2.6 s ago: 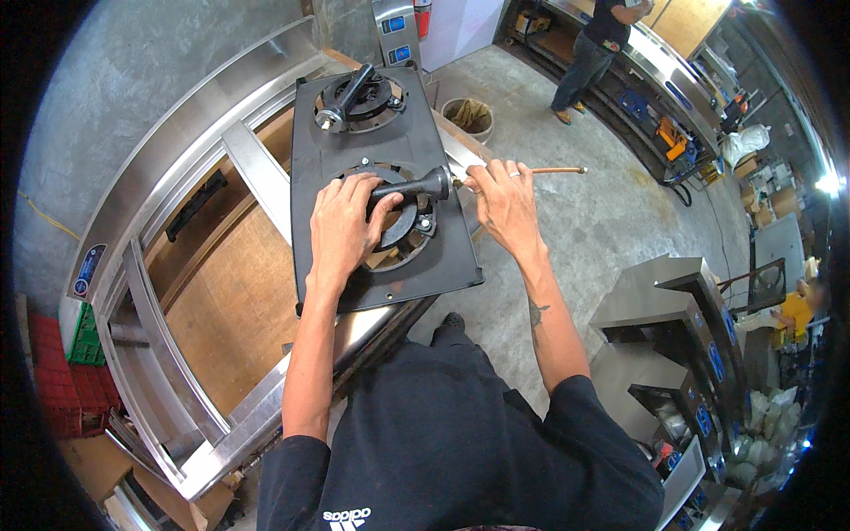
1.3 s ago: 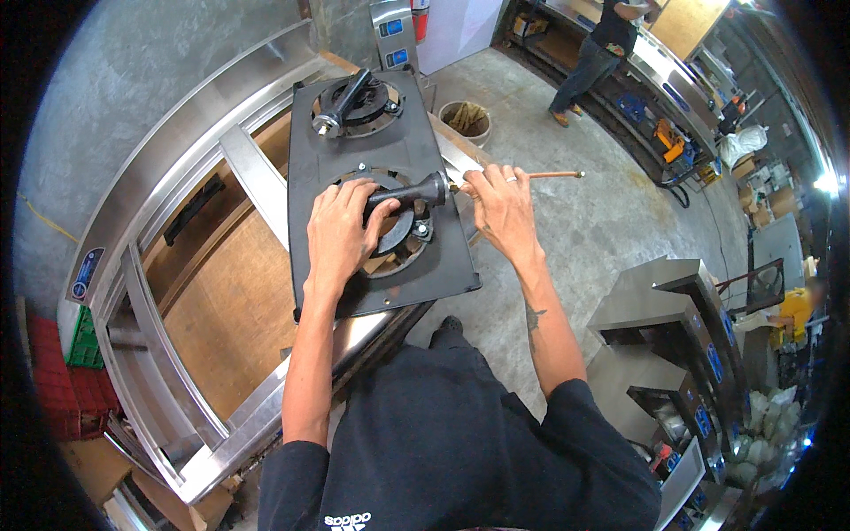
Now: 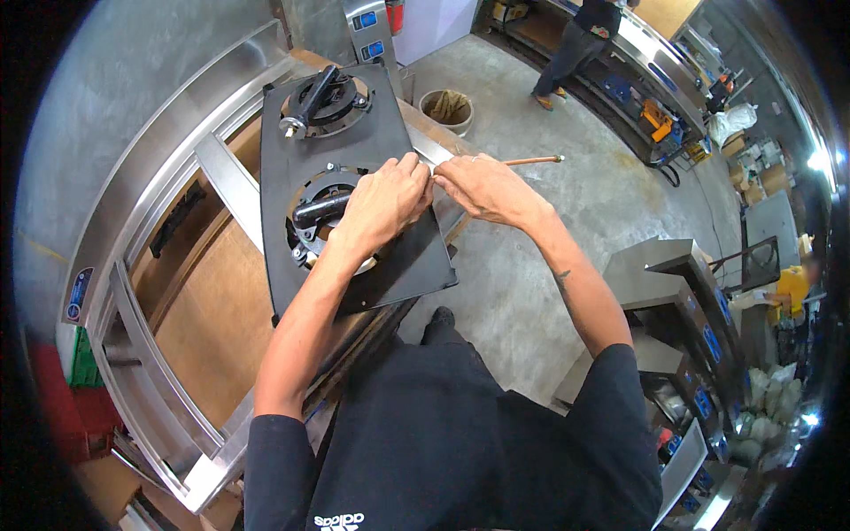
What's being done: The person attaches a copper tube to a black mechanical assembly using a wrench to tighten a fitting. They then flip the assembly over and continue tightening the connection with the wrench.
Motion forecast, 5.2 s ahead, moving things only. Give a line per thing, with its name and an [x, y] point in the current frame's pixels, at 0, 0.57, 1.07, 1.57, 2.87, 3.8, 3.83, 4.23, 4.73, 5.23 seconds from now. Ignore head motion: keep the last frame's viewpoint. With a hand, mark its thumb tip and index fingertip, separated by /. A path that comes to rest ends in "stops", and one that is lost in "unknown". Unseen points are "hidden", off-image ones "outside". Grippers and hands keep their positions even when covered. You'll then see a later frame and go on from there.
copper tube with brass fittings: [505, 163] [503, 163] [504, 163] [503, 163] [501, 169] [507, 182] stops
left hand: [426, 188]/[413, 181] [426, 181]/[412, 176] [425, 181]/[413, 174] [427, 186]/[412, 169] [413, 179]/[405, 168] [416, 203]/[401, 168] [417, 203]/[400, 169] [413, 194]/[392, 167] stops

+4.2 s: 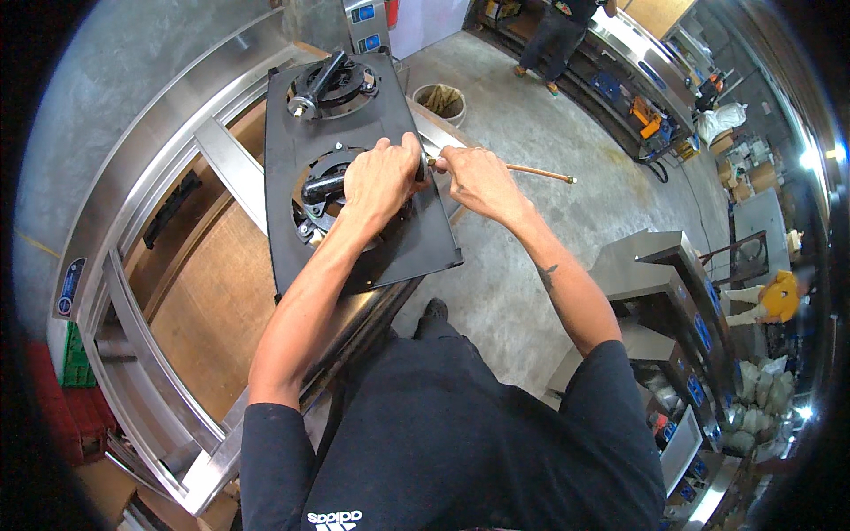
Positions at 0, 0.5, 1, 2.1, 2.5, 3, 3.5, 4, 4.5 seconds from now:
copper tube with brass fittings: [509, 166] [506, 176] [508, 172] [510, 181] [509, 179] [510, 184] [507, 182] [510, 185] [499, 184]
left hand: [420, 182]/[401, 154] [416, 175]/[397, 154] [416, 179]/[399, 157] [412, 174]/[399, 160] [414, 175]/[399, 158] [412, 175]/[399, 158] [451, 174]/[438, 144] [432, 166]/[435, 164] [415, 162]/[426, 160]
right hand: [450, 166]/[450, 166] [451, 168]/[451, 167] [451, 168]/[456, 166] [458, 168]/[459, 167] [451, 166]/[460, 165] [453, 166]/[449, 164] [491, 186]/[503, 184] [505, 186]/[518, 196] [501, 187]/[509, 195]

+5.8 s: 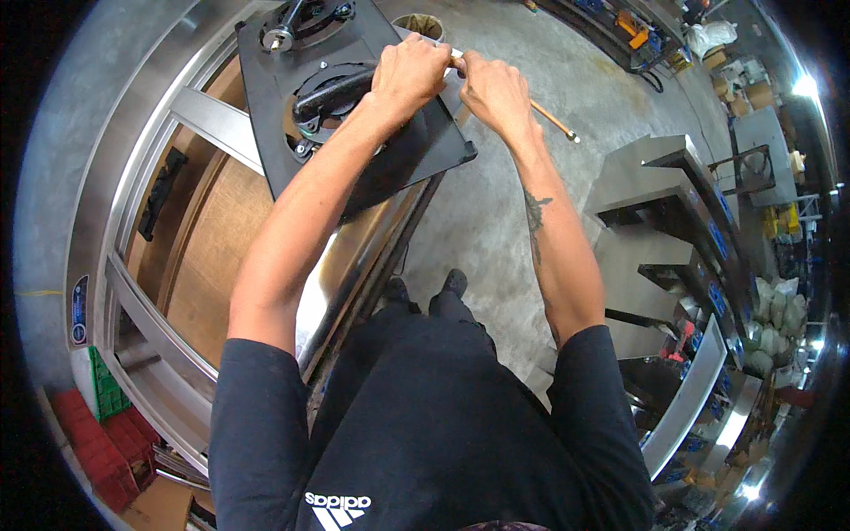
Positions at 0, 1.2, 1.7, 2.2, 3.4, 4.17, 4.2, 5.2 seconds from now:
copper tube with brass fittings: [513, 92] [514, 96] [516, 91] [517, 93] [510, 97] [497, 93] [497, 92] [491, 95]
left hand: [433, 70]/[437, 62] [442, 70]/[448, 63] [461, 71]/[453, 59] [447, 68]/[454, 62] [448, 66]/[455, 60] [450, 70]/[448, 55] [449, 70]/[448, 56] [441, 66]/[448, 64]
right hand: [468, 74]/[473, 72] [477, 81]/[476, 76] [475, 71]/[482, 79] [475, 72]/[481, 80] [479, 79]/[490, 92] [486, 88]/[490, 102] [486, 88]/[489, 103] [485, 89]/[474, 107]

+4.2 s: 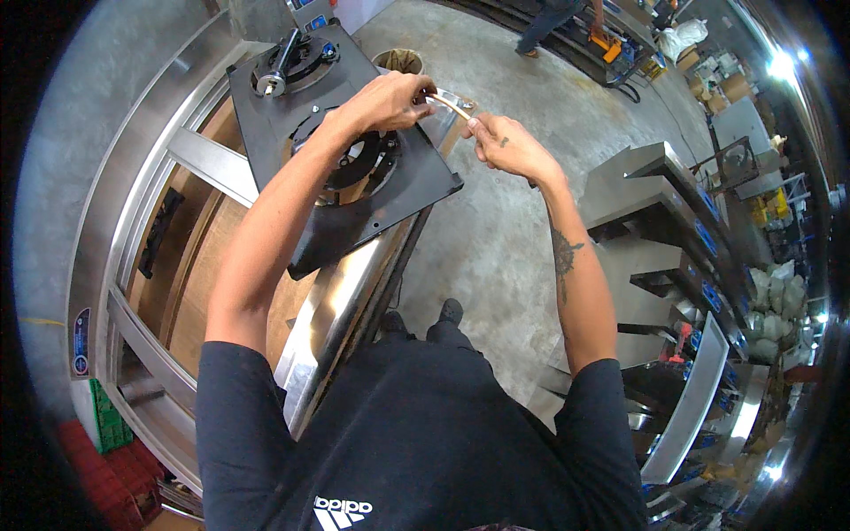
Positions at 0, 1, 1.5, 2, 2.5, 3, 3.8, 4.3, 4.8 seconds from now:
copper tube with brass fittings: [477, 125] [471, 128] [468, 129] [465, 132] [465, 135] [467, 135] [463, 137] [462, 135] [453, 139]
left hand: [431, 107]/[429, 93] [423, 103]/[429, 101] [424, 105]/[433, 100] [426, 105]/[430, 99] [424, 106]/[426, 101] [433, 110]/[436, 108] [426, 108]/[437, 106] [421, 113]/[435, 108] [405, 68]/[413, 60]
right hand: [466, 123]/[470, 135] [465, 124]/[456, 141] [464, 128]/[454, 143] [464, 128]/[449, 140] [462, 131]/[444, 140] [461, 131]/[447, 142] [463, 131]/[449, 148] [461, 127]/[453, 148] [474, 132]/[443, 147]

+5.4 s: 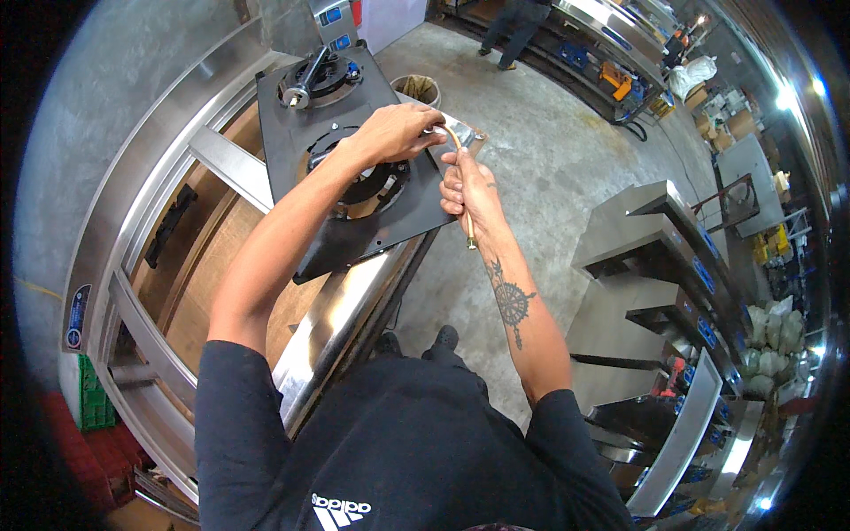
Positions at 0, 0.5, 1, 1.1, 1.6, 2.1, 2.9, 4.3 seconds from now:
copper tube with brass fittings: [462, 163] [460, 167] [451, 168] [452, 172] [451, 173] [449, 174] [451, 174] [435, 190]
left hand: [441, 139]/[436, 125] [435, 135]/[440, 135] [431, 137]/[444, 132] [439, 141]/[452, 129] [441, 151]/[447, 138] [433, 142]/[446, 141] [440, 169]/[427, 162] [314, 277]/[308, 280]
right hand: [462, 148]/[444, 159] [458, 148]/[445, 164] [454, 154]/[436, 163] [461, 160]/[438, 165] [461, 159]/[435, 169] [455, 155]/[436, 173] [466, 146]/[455, 134] [434, 88]/[422, 86]

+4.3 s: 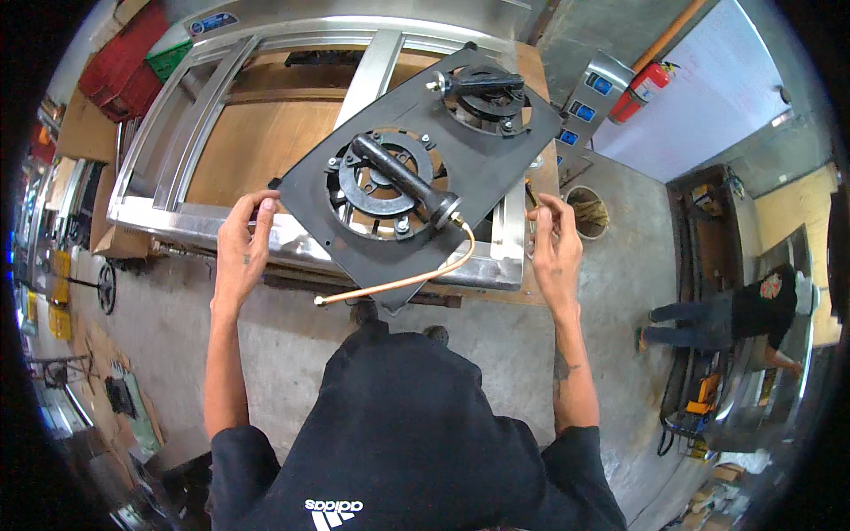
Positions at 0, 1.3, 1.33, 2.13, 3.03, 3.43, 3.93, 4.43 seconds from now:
black cast-iron double-burner stove top: [433, 139] [436, 146] [435, 145] [436, 154] [436, 154] [434, 146] [446, 143] [464, 117]
copper tube with brass fittings: [422, 277] [426, 290] [425, 289] [414, 262] [414, 262] [409, 288] [431, 279] [391, 204]
left hand: [269, 201]/[274, 198] [299, 168]/[299, 158] [297, 167]/[297, 157] [318, 378]/[317, 362] [348, 300]/[349, 275] [344, 294]/[348, 267] [332, 306]/[331, 278] [332, 309]/[328, 269]
right hand: [538, 214]/[537, 201] [498, 201]/[480, 196] [498, 201]/[479, 196] [516, 307]/[500, 300] [566, 186]/[555, 180] [561, 113]/[545, 98] [550, 101]/[548, 104] [579, 39]/[572, 49]

